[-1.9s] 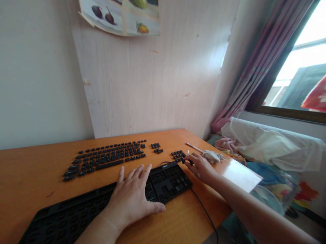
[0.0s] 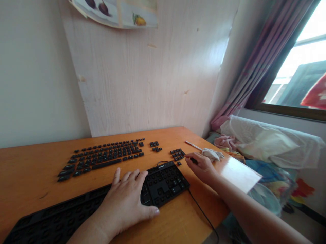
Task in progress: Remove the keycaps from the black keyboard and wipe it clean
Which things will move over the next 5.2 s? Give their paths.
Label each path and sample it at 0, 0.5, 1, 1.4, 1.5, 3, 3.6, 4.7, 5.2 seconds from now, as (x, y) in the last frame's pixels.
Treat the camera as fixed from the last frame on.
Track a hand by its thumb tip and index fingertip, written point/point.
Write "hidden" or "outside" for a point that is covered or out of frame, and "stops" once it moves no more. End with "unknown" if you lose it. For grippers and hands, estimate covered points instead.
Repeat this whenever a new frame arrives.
wire keycap puller with black handle: (194, 161) (189, 171) (182, 176) (184, 174) (186, 173) (171, 185) (185, 171) (190, 162) (198, 163)
small black square keycap: (174, 182) (174, 182) (174, 182) (174, 182) (174, 182) (158, 178) (174, 169) (182, 161) (182, 161)
left hand: (156, 210)/(148, 175) (158, 212)/(148, 173) (159, 212)/(148, 175) (158, 212)/(148, 175) (158, 212)/(148, 175) (158, 180)/(158, 177) (158, 179)/(157, 172) (153, 177)/(152, 173) (155, 182)/(156, 179)
right hand: (187, 160)/(185, 159) (180, 171)/(182, 175) (173, 177)/(177, 182) (176, 174)/(180, 180) (177, 173)/(181, 179) (163, 185)/(158, 179) (176, 172)/(173, 168) (186, 163)/(182, 160) (190, 163)/(190, 164)

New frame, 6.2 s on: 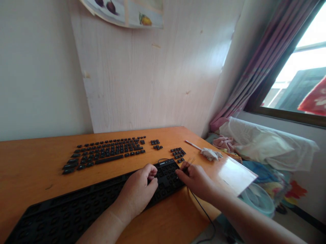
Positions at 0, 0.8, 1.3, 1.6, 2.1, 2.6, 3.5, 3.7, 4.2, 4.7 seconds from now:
wire keycap puller with black handle: (185, 171) (192, 164) (176, 168) (178, 173) (175, 177) (195, 157) (193, 159) (197, 156) (200, 164) (190, 175)
small black square keycap: (179, 175) (179, 172) (161, 173) (161, 172) (161, 173) (186, 157) stops
left hand: (155, 179)/(158, 177) (157, 182)/(160, 177) (164, 177)/(162, 175) (162, 177)/(160, 173) (160, 173)/(159, 170) (157, 170)/(156, 170) (157, 171)/(156, 173) (158, 171)/(156, 174) (159, 174)/(157, 175) (158, 177)/(159, 177)
right hand: (178, 172)/(182, 176) (183, 161)/(187, 169) (165, 168)/(169, 175) (167, 171)/(163, 167) (167, 177)/(163, 173) (189, 158)/(187, 156) (189, 159)/(185, 156) (191, 155)/(188, 154) (191, 162)/(194, 169) (179, 181)/(184, 182)

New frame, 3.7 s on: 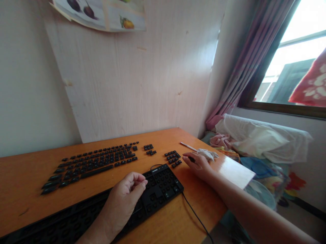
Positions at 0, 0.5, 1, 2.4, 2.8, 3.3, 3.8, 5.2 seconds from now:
wire keycap puller with black handle: (192, 159) (193, 169) (183, 182) (177, 183) (180, 182) (182, 176) (181, 179) (186, 189)
wide black keycap: (170, 193) (170, 193) hidden hidden hidden hidden hidden (171, 182)
left hand: (148, 182)/(146, 184) (149, 184)/(148, 186) (149, 188)/(150, 188) (155, 198)/(155, 191) (161, 210)/(158, 195) (159, 211)/(158, 196) (161, 209)/(159, 192) (160, 197)/(159, 183)
right hand: (185, 158)/(183, 158) (183, 168)/(188, 174) (172, 191)/(177, 191) (173, 193)/(171, 189) (174, 190)/(174, 189) (177, 184)/(178, 184) (176, 186)/(176, 184) (176, 187)/(170, 181)

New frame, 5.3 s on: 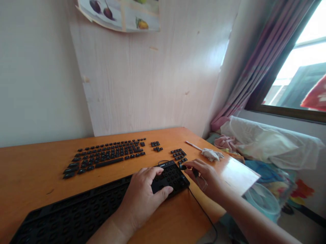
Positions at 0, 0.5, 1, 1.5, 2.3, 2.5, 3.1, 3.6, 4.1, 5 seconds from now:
wire keycap puller with black handle: (196, 172) (193, 168) (198, 164) (200, 167) (197, 173) (197, 175) (194, 176) (192, 174) (189, 172) (181, 168)
small black square keycap: hidden hidden (182, 183) (182, 183) (182, 183) (182, 183) (182, 183) hidden hidden (161, 171)
left hand: (168, 189)/(163, 172) (165, 203)/(154, 170) (165, 203)/(154, 171) (166, 203)/(154, 172) (167, 203)/(156, 173) (168, 203)/(156, 173) (169, 204)/(157, 174) (169, 204)/(157, 174) (169, 204)/(157, 174) (160, 177)/(160, 174)
right hand: (188, 172)/(182, 169) (191, 170)/(184, 168) (191, 165)/(187, 163) (188, 172)/(189, 176) (188, 171)/(191, 176) (189, 176)/(190, 174) (185, 175)/(190, 179) (184, 175)/(188, 181) unknown

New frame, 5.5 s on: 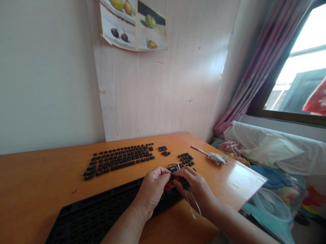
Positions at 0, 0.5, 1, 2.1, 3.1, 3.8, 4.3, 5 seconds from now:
wire keycap puller with black handle: (184, 183) (203, 168) (207, 167) (215, 166) (200, 173) (201, 173) stops
small black square keycap: (172, 177) (194, 166) (198, 167) stops
left hand: (172, 175)/(173, 176) (170, 173)/(170, 173) (169, 173)/(168, 174) (170, 177)/(169, 179) (170, 184)/(173, 183) (170, 185)/(173, 183) stops
right hand: (178, 182)/(173, 178) (196, 168)/(193, 165) (202, 168)/(199, 168) (206, 164)/(205, 168) (194, 177)/(197, 179) (194, 175)/(199, 180) (194, 172)/(198, 178) (196, 174)/(199, 180)

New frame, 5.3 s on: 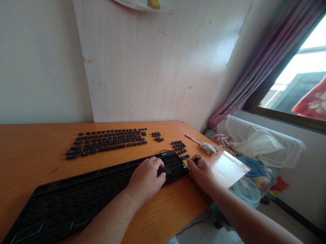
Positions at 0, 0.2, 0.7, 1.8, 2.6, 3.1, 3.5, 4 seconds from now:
wire keycap puller with black handle: (196, 160) (197, 160) (202, 156) (177, 169) (181, 171) (200, 158) (198, 159) (197, 159)
long black keycap: (186, 168) (186, 169) (190, 164) (164, 169) (167, 161) (192, 153) (190, 155) (190, 155)
left hand: (162, 174)/(163, 171) (161, 175)/(164, 171) (161, 175)/(163, 171) (166, 162)/(163, 163) (165, 158)/(163, 160) (159, 154)/(157, 156) stops
right hand: (189, 159)/(191, 165) (189, 159)/(192, 165) (193, 154)/(197, 163) (168, 168)/(169, 173) (172, 168)/(172, 168) (195, 157)/(196, 157) stops

